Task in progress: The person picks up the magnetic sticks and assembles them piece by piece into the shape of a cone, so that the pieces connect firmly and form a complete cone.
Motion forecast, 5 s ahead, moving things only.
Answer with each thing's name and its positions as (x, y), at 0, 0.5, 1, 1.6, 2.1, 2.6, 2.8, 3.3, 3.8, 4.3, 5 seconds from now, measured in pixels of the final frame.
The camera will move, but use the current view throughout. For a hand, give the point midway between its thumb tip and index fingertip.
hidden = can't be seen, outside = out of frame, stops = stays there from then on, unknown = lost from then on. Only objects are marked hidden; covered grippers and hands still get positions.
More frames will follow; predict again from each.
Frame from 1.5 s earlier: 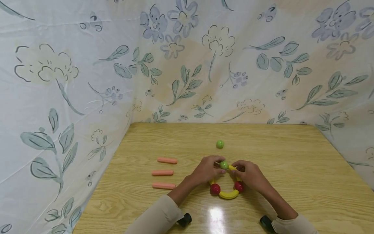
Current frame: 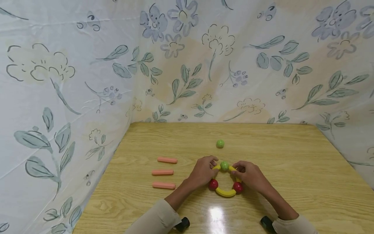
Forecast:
yellow magnetic ring with red and green balls: (226, 180) (226, 180) (224, 179) (225, 174) (230, 173) stops
pink magnetic stick: (164, 185) (164, 185) (164, 185) (165, 185) (165, 185) (165, 185) (165, 186) (171, 180) (188, 170) (205, 161) (225, 155)
left hand: (220, 166) (217, 168) (202, 169) (185, 173) (171, 185) (167, 188) (166, 188) (172, 181) (191, 171) (209, 163) (229, 159)
right hand: (233, 172) (229, 167) (226, 166) (235, 170) (244, 174) (241, 177) (241, 178) (241, 179) (240, 180) stops

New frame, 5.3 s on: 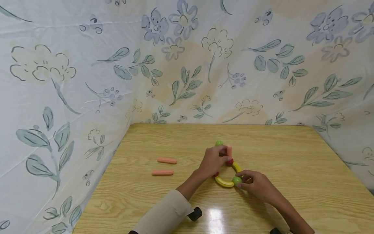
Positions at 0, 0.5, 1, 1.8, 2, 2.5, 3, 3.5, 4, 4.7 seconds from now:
pink magnetic stick: (162, 172) (162, 172) (162, 172) (162, 172) (163, 172) (165, 171) (166, 171) (167, 173) (179, 166) (199, 159)
left hand: (233, 155) (234, 156) (231, 157) (198, 164) (185, 167) (169, 175) (167, 175) (166, 175) (181, 169) (201, 161)
right hand: (238, 182) (237, 181) (238, 181) (234, 184) (231, 184) (227, 183) stops

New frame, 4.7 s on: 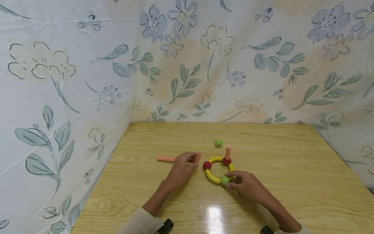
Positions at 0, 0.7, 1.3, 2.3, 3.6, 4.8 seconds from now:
pink magnetic stick: (228, 152) (228, 152) (228, 152) (229, 153) (227, 171) (225, 170)
pink magnetic stick: (197, 159) (209, 154) (211, 157) (211, 156) (220, 155) (223, 153)
left hand: (200, 160) (212, 157) (214, 159) (212, 166) (221, 161) (205, 158)
right hand: (226, 182) (226, 182) (226, 183) (229, 162) (225, 181) (222, 183)

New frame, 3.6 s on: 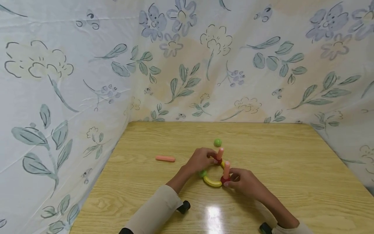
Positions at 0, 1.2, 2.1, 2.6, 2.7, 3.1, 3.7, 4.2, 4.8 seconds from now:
pink magnetic stick: (165, 158) (165, 158) (166, 159) (167, 159) (167, 159) (169, 158) (180, 155) (201, 155) (206, 157)
left hand: (220, 160) (204, 158) (170, 154) (168, 160) (168, 161) (169, 159) (182, 157) (203, 158) (209, 160)

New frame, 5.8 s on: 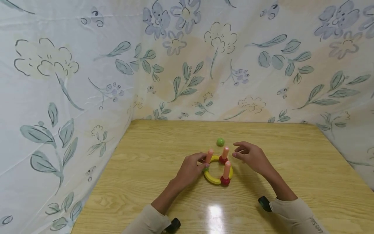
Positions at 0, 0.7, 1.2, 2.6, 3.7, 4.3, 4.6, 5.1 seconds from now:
green magnetic ball: (220, 142) (220, 142) (220, 141) (227, 145) (225, 146) (219, 147) stops
right hand: (235, 150) (226, 142) (221, 141) (228, 145) (226, 147) (220, 148) (219, 149) (225, 150)

